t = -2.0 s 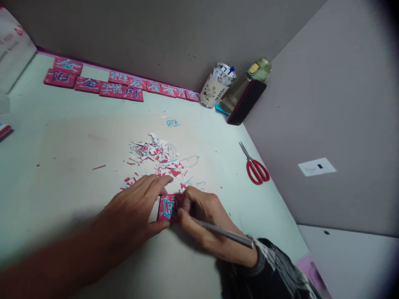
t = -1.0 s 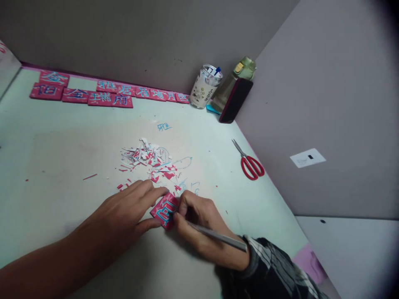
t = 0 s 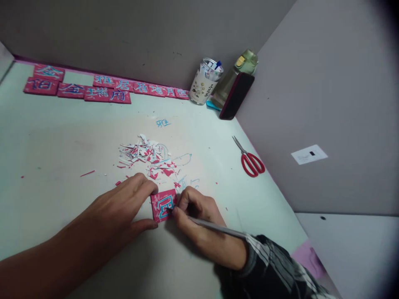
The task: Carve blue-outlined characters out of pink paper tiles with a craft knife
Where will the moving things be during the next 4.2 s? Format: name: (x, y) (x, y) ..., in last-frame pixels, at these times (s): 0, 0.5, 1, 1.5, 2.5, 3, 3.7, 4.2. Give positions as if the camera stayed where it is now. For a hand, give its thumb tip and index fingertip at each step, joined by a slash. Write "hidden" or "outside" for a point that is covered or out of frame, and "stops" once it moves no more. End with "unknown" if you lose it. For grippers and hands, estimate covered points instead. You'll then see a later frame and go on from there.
silver craft knife: (208, 224) (208, 225) (208, 225) (207, 226) (201, 257) (202, 256) (203, 250) (204, 245)
left hand: (148, 214)/(155, 199) (158, 209)/(167, 194) (159, 209)/(167, 195) (154, 208)/(167, 195) (163, 216)/(166, 198) (159, 213)/(168, 211) (160, 205)/(157, 212) (150, 200)/(154, 187)
right hand: (175, 212)/(188, 218) (173, 213)/(185, 219) (174, 213)/(187, 218) (173, 214)/(186, 219) (170, 222)/(174, 236) (170, 220)/(174, 233) (174, 220)/(174, 231) (173, 218)/(179, 229)

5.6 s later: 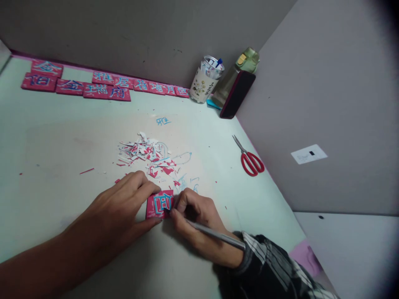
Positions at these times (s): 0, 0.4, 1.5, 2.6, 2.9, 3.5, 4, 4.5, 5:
silver craft knife: (206, 230) (205, 226) (205, 226) (197, 253) (199, 254) (213, 213) (209, 209) (206, 211) (207, 213)
left hand: (158, 211)/(159, 197) (156, 207)/(156, 199) (145, 217)/(145, 206) (151, 215)/(144, 211) (145, 213)/(144, 210) (146, 219)/(147, 206) (161, 206)/(161, 184) (161, 207)/(161, 185) (164, 208)/(162, 184)
right hand: (171, 214)/(186, 221) (171, 211)/(184, 218) (170, 209)/(183, 218) (165, 220)/(168, 231) (166, 225)/(164, 230) (176, 206)/(191, 212) (175, 205)/(188, 208) (174, 207)/(186, 210) (175, 209)/(188, 212)

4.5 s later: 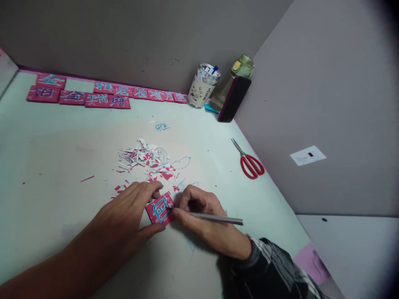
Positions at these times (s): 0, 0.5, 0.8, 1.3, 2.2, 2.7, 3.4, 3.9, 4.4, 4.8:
silver craft knife: (205, 216) (206, 218) (209, 223) (207, 225) (204, 226) (204, 243) (207, 228) (209, 226) (211, 237) (210, 244)
left hand: (161, 212)/(161, 191) (163, 214)/(161, 189) (161, 215)/(164, 187) (165, 217)/(165, 186) (159, 215)/(165, 185) (161, 217)/(166, 186) (158, 223)/(168, 191) (165, 216)/(165, 189) (156, 223)/(165, 193) (167, 226)/(171, 199)
right hand: (173, 213)/(186, 216) (174, 214)/(187, 218) (175, 213)/(188, 218) (173, 214)/(187, 220) (172, 214)/(182, 219) (175, 224)/(182, 238) (173, 218)/(186, 224) (177, 216)/(190, 223) (177, 218)/(187, 227) (177, 225)/(187, 235)

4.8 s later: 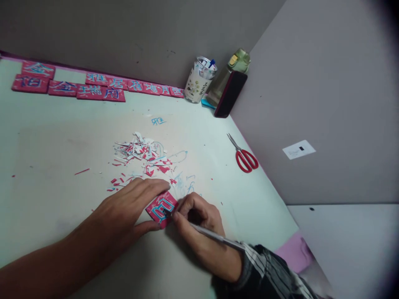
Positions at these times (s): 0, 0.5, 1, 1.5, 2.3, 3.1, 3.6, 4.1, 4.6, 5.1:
silver craft knife: (206, 232) (204, 231) (203, 230) (202, 230) (199, 248) (199, 251) (201, 239) (201, 237) (202, 235) (204, 233)
left hand: (164, 217)/(168, 192) (164, 214)/(165, 184) (165, 211)/(165, 184) (164, 210)/(165, 186) (159, 210)/(164, 185) (160, 215)/(164, 183) stops
right hand: (175, 215)/(184, 224) (173, 214)/(183, 223) (174, 212)/(183, 223) (171, 213)/(182, 223) (167, 228)/(171, 238) (170, 229)/(171, 236) (170, 224)/(176, 231) (169, 224)/(176, 230) (171, 220)/(178, 228) (172, 221)/(180, 228)

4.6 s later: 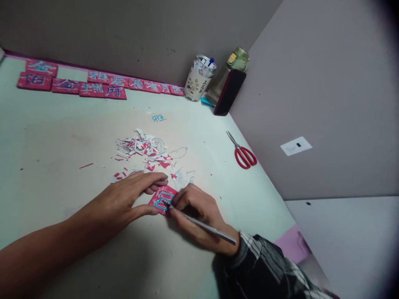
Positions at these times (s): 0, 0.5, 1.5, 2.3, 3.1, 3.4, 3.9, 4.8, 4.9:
silver craft knife: (201, 224) (203, 222) (207, 216) (204, 224) (208, 202) (209, 219) (209, 219) (208, 227) (208, 227)
left hand: (163, 207)/(166, 178) (164, 207)/(165, 178) (156, 207)/(165, 182) (159, 198)/(159, 205) (156, 206)/(169, 180) (161, 204)/(168, 179) stops
right hand: (172, 211)/(179, 218) (173, 211)/(180, 218) (179, 204)/(187, 211) (173, 216)/(182, 221) (183, 199)/(179, 201) (179, 209)/(180, 211) stops

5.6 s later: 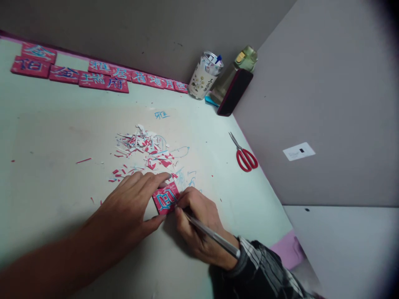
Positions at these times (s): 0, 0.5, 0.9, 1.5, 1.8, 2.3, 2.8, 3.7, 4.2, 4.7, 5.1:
pink tile with blue-outlined character: (166, 199) (167, 198) (166, 201) (166, 205) (166, 205) (166, 205) (166, 206) (165, 213) stops
silver craft knife: (208, 231) (209, 228) (209, 208) (211, 219) (215, 222) (211, 220) (211, 221) (214, 218) (215, 227) (216, 231) (216, 235)
left hand: (159, 204)/(170, 179) (159, 204)/(171, 179) (160, 209)/(173, 181) (162, 206)/(171, 186) (161, 207)/(171, 185) (161, 207)/(170, 186) (160, 207)/(169, 185) (158, 224)/(171, 200) (159, 226)/(167, 203) stops
right hand: (179, 209)/(179, 217) (180, 210)/(182, 218) (180, 203)/(187, 213) (179, 209)/(185, 218) (181, 211)/(187, 219) (179, 209)/(186, 220) (180, 210)/(186, 221) (182, 209)/(188, 222) (180, 216)/(188, 226) (179, 218)/(186, 227) (180, 218)/(185, 229)

